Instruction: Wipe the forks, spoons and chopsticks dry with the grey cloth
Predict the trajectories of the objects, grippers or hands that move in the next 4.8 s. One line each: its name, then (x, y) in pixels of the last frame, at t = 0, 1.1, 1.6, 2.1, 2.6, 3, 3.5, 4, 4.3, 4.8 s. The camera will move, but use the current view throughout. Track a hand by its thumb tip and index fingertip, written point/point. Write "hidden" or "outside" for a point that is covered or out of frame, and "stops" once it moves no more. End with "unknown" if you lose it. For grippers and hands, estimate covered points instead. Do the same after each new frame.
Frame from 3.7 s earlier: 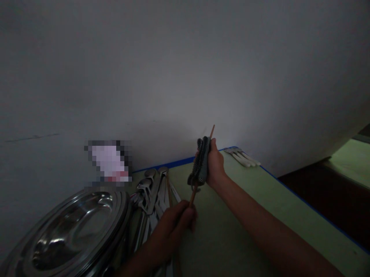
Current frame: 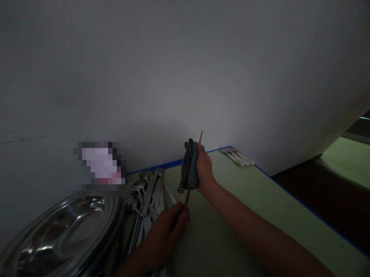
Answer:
grey cloth: (190, 165) (210, 221) (223, 200) (209, 221) (215, 215) (209, 222) (210, 217) (215, 209) stops
long wooden chopstick: (191, 180) (213, 191) (208, 193) (209, 191) (208, 196) stops
left hand: (187, 213)/(189, 223) (179, 210)/(178, 231) (173, 210)/(173, 231) (180, 217)/(181, 235) (180, 221)/(179, 239) (181, 220)/(183, 233) (179, 216)/(179, 236) (181, 217)/(177, 235) stops
right hand: (198, 145)/(190, 151) (182, 222)/(186, 219) (203, 202)/(209, 200) (185, 225)/(186, 220) (192, 221)/(196, 214) (185, 234)/(187, 221) (188, 224)/(192, 215) (194, 215)/(200, 209) stops

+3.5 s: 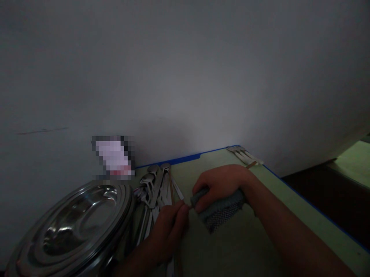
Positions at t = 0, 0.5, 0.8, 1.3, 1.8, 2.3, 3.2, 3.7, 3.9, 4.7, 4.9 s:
grey cloth: (219, 210) (224, 203) (224, 203) (222, 204) (218, 211) (218, 211) (232, 208) (236, 184) (245, 189) (222, 204) (224, 200)
long wooden chopstick: (215, 191) (215, 191) (216, 190) (215, 190) (214, 192) (213, 191) (200, 183) (186, 148) (190, 154) (204, 178) (211, 178)
left hand: (188, 207)/(188, 226) (189, 208)/(186, 225) (189, 207)/(185, 225) (190, 206)/(185, 224) (191, 208)/(187, 224) (190, 208)/(186, 225) (144, 173)/(139, 211) (97, 113)/(95, 132) (116, 128)/(112, 138) (175, 178)/(172, 191) (193, 178)/(192, 193)
right hand: (198, 215)/(200, 207) (203, 207)/(208, 203) (203, 207)/(208, 203) (201, 208)/(207, 203) (195, 215)/(200, 209) (194, 215)/(200, 210) (198, 195)/(196, 197) (205, 165)/(205, 171) (214, 171)/(213, 176) (193, 187)/(200, 188) (192, 189)/(196, 189)

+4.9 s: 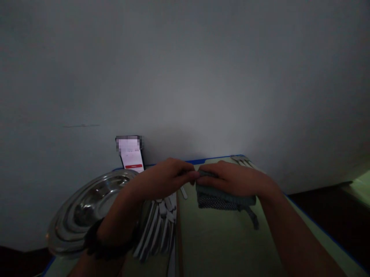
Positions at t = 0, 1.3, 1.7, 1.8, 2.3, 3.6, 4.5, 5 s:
grey cloth: (223, 197) (219, 197) (223, 156) (219, 157) (238, 151) (231, 150) (207, 148) (196, 148)
long wooden chopstick: (214, 178) (215, 179) (218, 167) (211, 171) (212, 168) (217, 167) (201, 159) (199, 154)
left hand: (200, 176)/(197, 189) (197, 175)/(192, 183) (201, 180)/(196, 181) (205, 186)/(199, 189) (194, 188)/(193, 195) (205, 181)/(202, 192) (198, 169)/(194, 179) (197, 173)/(191, 183)
right hand: (198, 184)/(200, 186) (196, 183)/(198, 185) (229, 131)/(224, 142) (225, 135)/(222, 145) (238, 137)/(242, 146) (244, 134)/(234, 142) (218, 135)/(204, 143) (200, 150)/(195, 150)

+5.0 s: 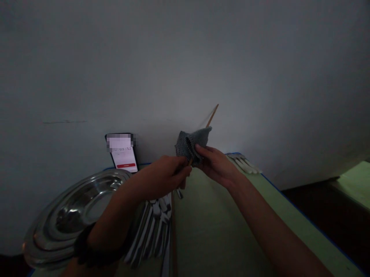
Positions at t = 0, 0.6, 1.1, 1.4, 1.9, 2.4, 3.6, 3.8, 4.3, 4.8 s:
grey cloth: (192, 145) (191, 151) (187, 153) (187, 151) (212, 143) (208, 146) (212, 145) (192, 154) (203, 157) (202, 179)
long wooden chopstick: (195, 152) (191, 159) (186, 159) (186, 156) (193, 170) (182, 167) (176, 176) (168, 183) (166, 170) (178, 166)
left hand: (193, 172)/(186, 183) (188, 176)/(182, 191) (184, 174)/(177, 186) (185, 172)/(179, 185) (186, 188)/(178, 201) (186, 170)/(185, 177) (181, 179)/(177, 189) (185, 174)/(179, 186) (173, 172)/(170, 180) (187, 167)/(180, 178)
right hand: (195, 147)/(190, 148) (189, 162)/(186, 155) (187, 158)/(182, 156) (186, 159)/(183, 156) (214, 140)/(211, 137) (215, 144)/(209, 141) (223, 141)/(216, 137) (203, 146)/(195, 147) (208, 148)/(201, 153) (190, 180)/(183, 171)

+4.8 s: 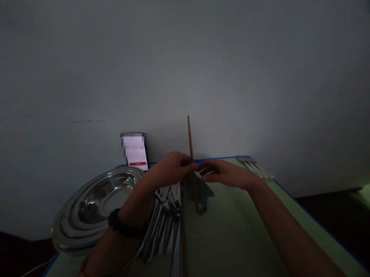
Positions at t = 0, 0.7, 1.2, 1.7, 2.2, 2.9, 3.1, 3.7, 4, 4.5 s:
grey cloth: (199, 190) (199, 190) (199, 190) (199, 190) (199, 190) (199, 190) (199, 190) (206, 178) (205, 174) (213, 173)
long wooden chopstick: (193, 165) (240, 178) (262, 183) (267, 183) (266, 184) (270, 185) (270, 185) (263, 184) stops
long wooden chopstick: (183, 216) (183, 216) (183, 216) (183, 216) (183, 216) (183, 216) (183, 216) (183, 216) (183, 216) (188, 195)
left hand: (199, 166)/(192, 177) (213, 175)/(211, 180) (207, 193)/(204, 190) (209, 191)/(204, 189) (210, 191)/(204, 189) (208, 192)/(203, 189) (208, 192)/(203, 188) (193, 202)/(192, 195) (187, 197)/(183, 193) (193, 186)/(187, 192)
right hand: (202, 180)/(195, 171) (239, 178)/(240, 180) (257, 179)/(256, 180) (262, 178)/(261, 178) (259, 179)/(253, 175) (265, 179)/(265, 180) (264, 180)/(264, 179) (209, 188)/(210, 173) (210, 182)/(210, 175) (218, 171)/(218, 168)

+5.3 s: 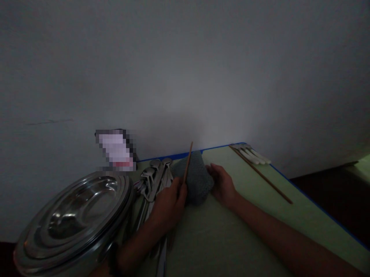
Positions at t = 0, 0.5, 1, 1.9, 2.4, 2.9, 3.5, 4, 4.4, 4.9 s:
grey cloth: (195, 178) (192, 176) (214, 173) (211, 176) (218, 174) (214, 174) (204, 177) (212, 175) (200, 174) (196, 177)
long wooden chopstick: (183, 188) (191, 191) (201, 190) (202, 189) (204, 187) (203, 185) (201, 188) (207, 188) (202, 186) (199, 182)
left hand: (186, 185)/(186, 190) (192, 193)/(191, 198) (194, 208)/(198, 197) (199, 213)/(205, 199) (197, 213)/(205, 197) (196, 206)/(203, 193) (199, 208)/(203, 206) (203, 225)/(213, 212) (199, 207)/(196, 198) (198, 201)/(193, 210)
right hand: (211, 165)/(204, 172) (197, 173)/(194, 170) (212, 158)/(209, 162) (212, 156)/(207, 160) (215, 154)/(212, 164) (213, 154)/(208, 163) (204, 160)/(200, 165) (214, 157)/(207, 158) (201, 163)/(199, 163) (196, 186)/(192, 176)

